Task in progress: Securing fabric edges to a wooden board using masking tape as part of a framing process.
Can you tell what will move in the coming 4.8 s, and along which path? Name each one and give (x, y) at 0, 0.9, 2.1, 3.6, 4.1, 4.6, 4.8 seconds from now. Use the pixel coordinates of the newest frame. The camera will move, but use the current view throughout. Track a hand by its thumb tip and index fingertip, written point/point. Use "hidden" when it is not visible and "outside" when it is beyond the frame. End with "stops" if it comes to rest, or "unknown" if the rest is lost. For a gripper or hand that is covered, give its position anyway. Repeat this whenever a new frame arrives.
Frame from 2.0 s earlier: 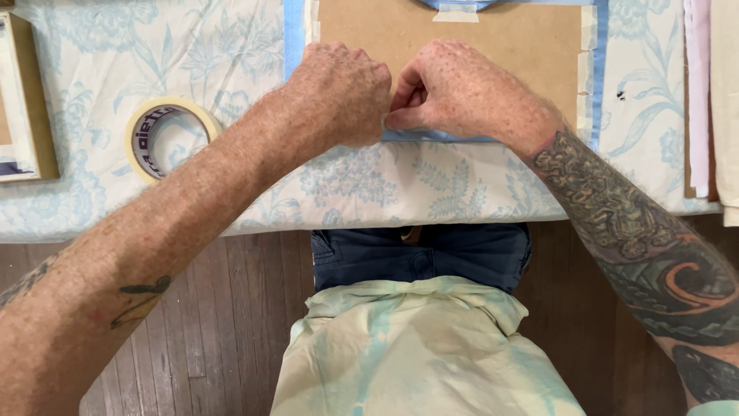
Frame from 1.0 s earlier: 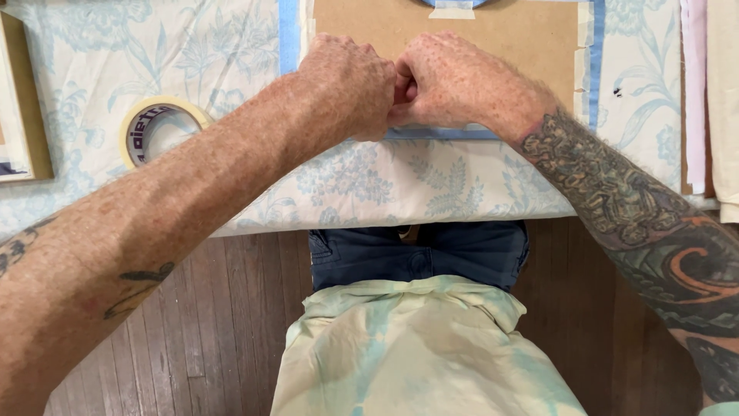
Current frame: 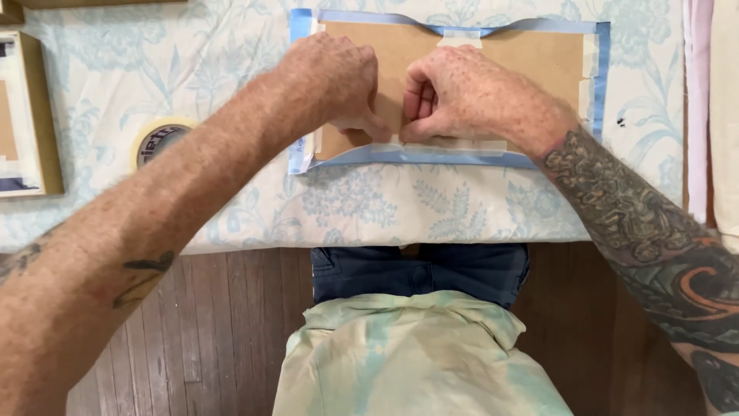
wooden board wrapped in blue fabric: (448, 90) (448, 86) (453, 81) outside (437, 117) stops
left hand: (380, 141)/(350, 125) (370, 129)/(359, 119) (252, 115)/(255, 103) outside (297, 182)/(262, 128) (376, 162)/(382, 162) (372, 167)/(374, 164)
right hand: (407, 143)/(415, 130) (409, 134)/(412, 127) (656, 143)/(663, 118) (729, 25)/outside (609, 203)/(614, 168) (425, 172)/(420, 158) (412, 163)/(408, 154)

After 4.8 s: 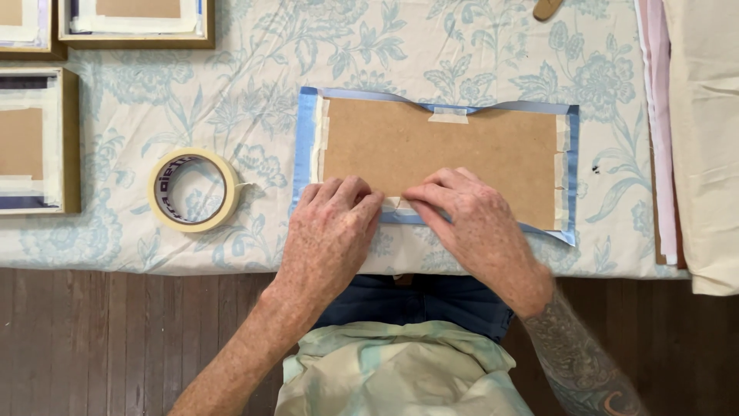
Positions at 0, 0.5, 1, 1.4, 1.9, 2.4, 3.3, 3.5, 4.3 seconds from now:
short strip of masking tape: (391, 203) (362, 212) (355, 211) (355, 212) (353, 213) (354, 214) (351, 218) (353, 218) (361, 221)
right hand: (410, 205)/(406, 197) (396, 206)/(394, 206) (402, 203)/(398, 199) (406, 197)/(400, 193) (400, 201)/(394, 199) (402, 204)/(396, 200) (396, 202)/(403, 202) (395, 207)/(403, 205) (390, 223)/(391, 209)

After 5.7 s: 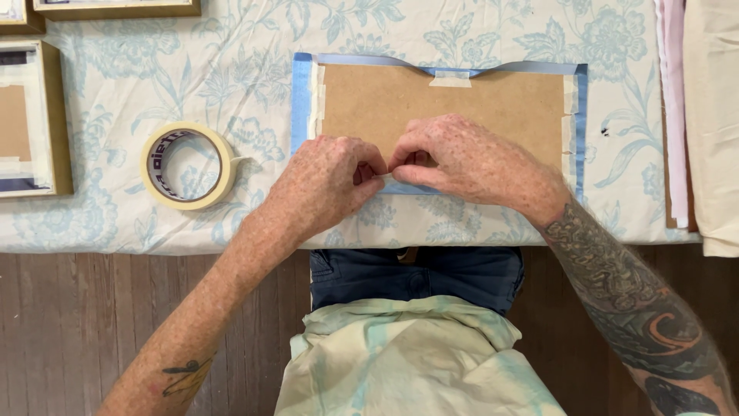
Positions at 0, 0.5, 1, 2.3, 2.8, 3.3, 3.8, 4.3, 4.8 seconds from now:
left hand: (372, 184)/(380, 180) (374, 182)/(378, 179) (373, 177)/(372, 174) (362, 170)/(369, 167) (369, 191)/(357, 166) (340, 141)/(338, 128) (228, 204)/(207, 173) (290, 213)/(260, 170) (387, 228)/(364, 180)
right hand: (394, 174)/(404, 179) (396, 179)/(408, 179) (390, 178)/(408, 180) (393, 182)/(407, 168) (401, 183)/(419, 157) (428, 136)/(424, 134) (267, 184)/(246, 145) (380, 172)/(400, 156) (380, 173)/(393, 157)

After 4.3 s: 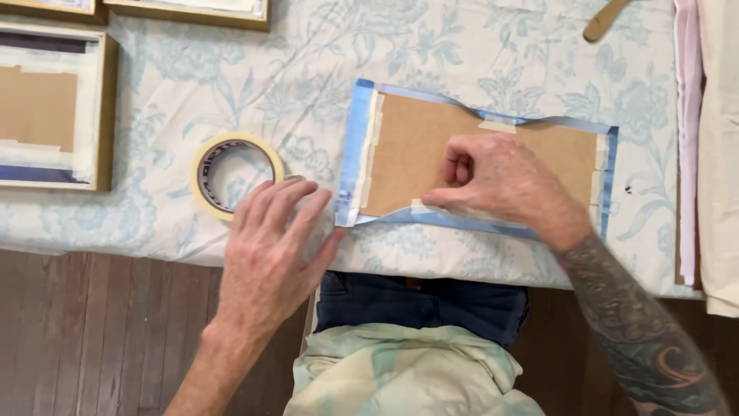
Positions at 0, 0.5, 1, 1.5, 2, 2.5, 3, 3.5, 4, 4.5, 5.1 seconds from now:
left hand: (343, 234)/(326, 189) (438, 259)/(425, 210) (446, 250)/(424, 207) (451, 255)/(426, 215) (287, 224)/(277, 181) (281, 215)/(285, 171) (287, 203)/(281, 173) (290, 199)/(283, 169) (441, 235)/(452, 205) (444, 221)/(446, 207) (443, 221)/(445, 206)
right hand: (429, 202)/(451, 189) (430, 203)/(445, 189) (463, 218)/(464, 222) (447, 215)/(453, 215) (344, 198)/(322, 142) (289, 182)/(289, 165) (297, 178)/(294, 166) (330, 194)/(321, 179) (486, 211)/(481, 210) (489, 205)/(482, 202) (486, 207)/(485, 200)

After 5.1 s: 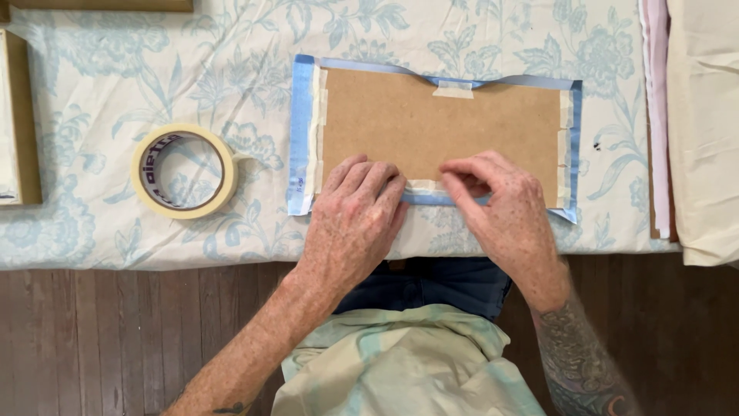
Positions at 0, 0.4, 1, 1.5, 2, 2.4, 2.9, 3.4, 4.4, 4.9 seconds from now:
left hand: (401, 196)/(399, 180) (402, 199)/(399, 182) (401, 201)/(402, 174) (400, 198)/(400, 183) (409, 179)/(405, 179) (410, 178)/(400, 180) (408, 170)/(393, 178) (408, 182)/(403, 171) (399, 178)/(403, 165) (402, 167)/(407, 148)
right hand: (441, 176)/(441, 169) (436, 177)/(441, 180) (438, 178)/(445, 181) (432, 191)/(440, 191) (439, 187)/(435, 176) (420, 190)/(425, 183) (424, 193)/(432, 184) (423, 193)/(431, 188) (451, 183)/(453, 175) (454, 185)/(455, 171)

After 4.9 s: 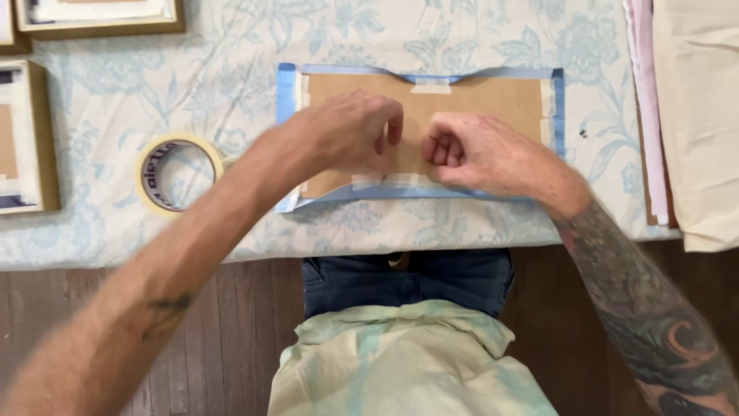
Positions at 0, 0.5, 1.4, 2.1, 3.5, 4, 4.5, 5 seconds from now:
roll of masking tape: (180, 173) (180, 173) (176, 177) (163, 175) (200, 120) stops
short strip of masking tape: hidden hidden hidden (221, 165) (484, 50) (478, 60) (472, 63) (468, 67)
left hand: (382, 163)/(388, 146) (367, 218)/(355, 187) (222, 210)/(198, 163) (218, 176)/(222, 168) (469, 59)/(466, 60) (453, 79)/(465, 64) (453, 66)/(465, 70) (455, 70)/(461, 75)
right hand: (433, 178)/(434, 165) (387, 165)/(403, 165) (221, 191)/(193, 145) (226, 169)/(218, 165) (507, 73)/(504, 19) (488, 57)/(487, 51) (483, 59)/(477, 58) (481, 66)/(475, 63)

